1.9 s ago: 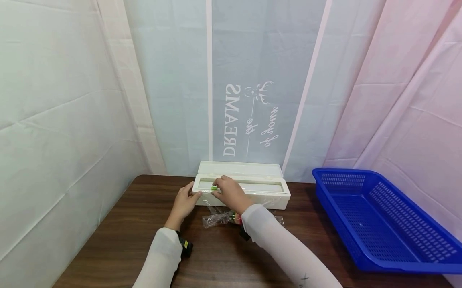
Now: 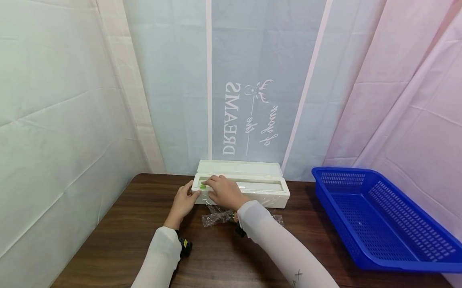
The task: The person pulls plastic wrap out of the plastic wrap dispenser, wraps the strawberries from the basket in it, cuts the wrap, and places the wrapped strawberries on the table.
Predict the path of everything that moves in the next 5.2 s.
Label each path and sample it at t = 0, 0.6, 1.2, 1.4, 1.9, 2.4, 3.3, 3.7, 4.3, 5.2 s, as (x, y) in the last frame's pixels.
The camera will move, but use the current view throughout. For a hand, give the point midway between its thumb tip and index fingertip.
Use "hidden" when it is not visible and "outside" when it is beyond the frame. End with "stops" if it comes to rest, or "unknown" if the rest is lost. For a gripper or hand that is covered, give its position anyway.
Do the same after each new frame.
red strawberry: (235, 217) (235, 217) (235, 217) (235, 217) (235, 217) (235, 217) (235, 217) (243, 215) (244, 216) (240, 229)
clear plastic wrap sheet: (223, 216) (223, 216) (223, 216) (223, 216) (223, 216) (223, 216) (223, 216) (243, 212) (243, 215) (241, 225)
left hand: (199, 186) (198, 186) (198, 186) (198, 186) (199, 186) (198, 185) (223, 193) (238, 211) (242, 219) (240, 228)
right hand: (208, 189) (205, 190) (205, 189) (205, 189) (201, 191) (218, 171) (250, 195) (248, 213) (247, 221) (245, 230)

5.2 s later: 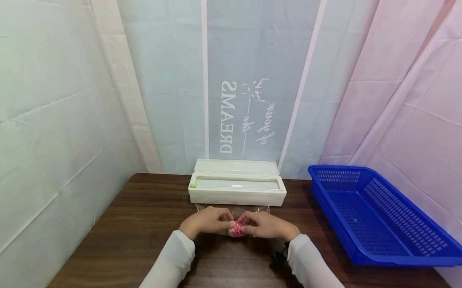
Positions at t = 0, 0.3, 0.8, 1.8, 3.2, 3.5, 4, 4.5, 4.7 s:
red strawberry: (237, 229) (237, 229) (238, 229) (240, 226) (239, 222) (239, 222) (238, 214) (236, 209) (236, 207)
clear plastic wrap sheet: (237, 225) (238, 226) (237, 225) (240, 227) (238, 222) (238, 223) (238, 213) (236, 209) (235, 207)
left hand: (237, 227) (237, 228) (236, 231) (242, 226) (240, 226) (240, 226) (240, 212) stops
right hand: (242, 229) (243, 228) (245, 226) (246, 224) (243, 226) (241, 228) (240, 218) (242, 211) (244, 206)

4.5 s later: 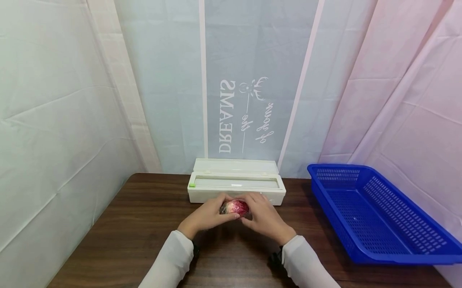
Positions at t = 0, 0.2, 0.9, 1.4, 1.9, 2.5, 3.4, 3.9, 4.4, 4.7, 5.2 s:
red strawberry: (235, 208) (235, 206) (237, 204) (239, 200) (234, 192) (237, 192) (242, 194) (241, 196) (235, 193) (239, 196) (243, 197)
clear plastic wrap sheet: (235, 208) (234, 206) (234, 204) (236, 200) (234, 193) (236, 193) (239, 195) (239, 197) (233, 194) (236, 196) (240, 197)
left hand: (240, 211) (241, 209) (241, 207) (240, 203) (236, 195) (239, 194) (243, 199) (240, 201) (238, 196) (241, 198) (244, 199)
right hand: (241, 210) (243, 205) (250, 203) (250, 200) (250, 191) (245, 195) (236, 207) (233, 218) (250, 196) (250, 197) (245, 198)

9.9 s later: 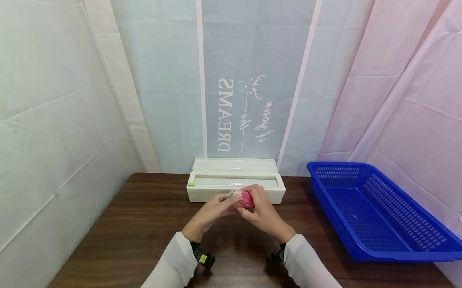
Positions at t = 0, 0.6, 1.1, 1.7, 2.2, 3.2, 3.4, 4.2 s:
right hand: (243, 201) (245, 190) (250, 189) (251, 194) (253, 190) (249, 197) (248, 198) (252, 197)

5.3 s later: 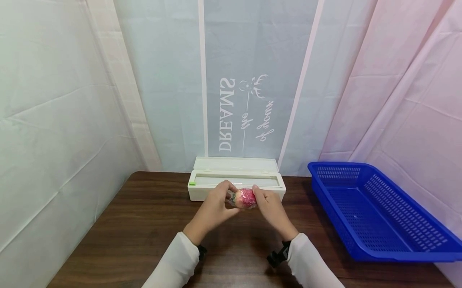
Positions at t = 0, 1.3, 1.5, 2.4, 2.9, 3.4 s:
right hand: (259, 197) (253, 195) (254, 198) (253, 199) (243, 207) unknown

